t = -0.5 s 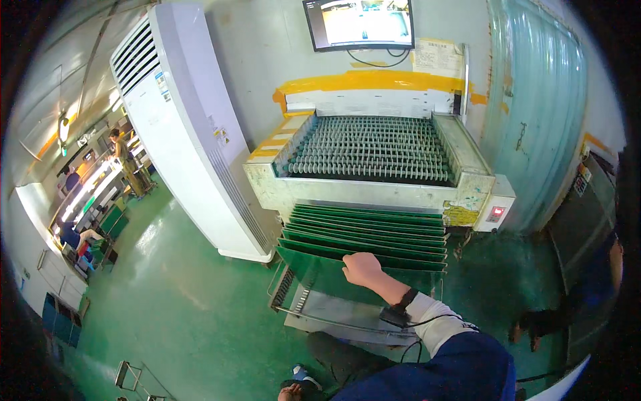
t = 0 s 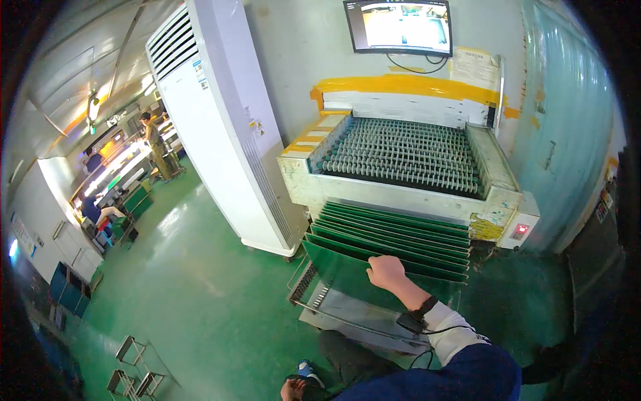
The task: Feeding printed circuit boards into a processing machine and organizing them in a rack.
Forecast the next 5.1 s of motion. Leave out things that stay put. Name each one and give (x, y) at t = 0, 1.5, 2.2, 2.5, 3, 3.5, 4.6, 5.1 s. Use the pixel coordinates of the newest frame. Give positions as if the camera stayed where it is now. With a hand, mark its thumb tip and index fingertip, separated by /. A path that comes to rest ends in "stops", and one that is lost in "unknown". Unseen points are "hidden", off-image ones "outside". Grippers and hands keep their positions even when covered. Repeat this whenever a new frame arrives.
green printed circuit board: (377, 282) (385, 279) (384, 249) (379, 182) (404, 154) (400, 146) stops
right hand: (372, 271)/(379, 268) (375, 271)/(382, 268) (394, 223)/(399, 211) (446, 160)/(444, 157) (438, 173)/(438, 172) (423, 166)/(418, 171) (384, 249)/(384, 245) (384, 275)/(382, 255)

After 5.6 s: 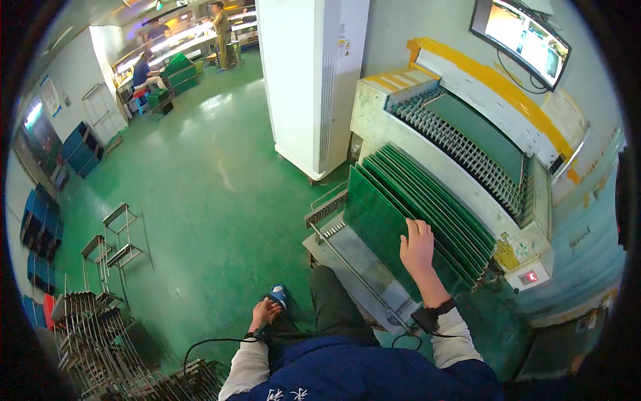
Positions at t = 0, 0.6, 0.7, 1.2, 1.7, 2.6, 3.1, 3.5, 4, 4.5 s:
right hand: (404, 239)/(410, 221) (407, 228)/(413, 220) (408, 224)/(414, 216) stops

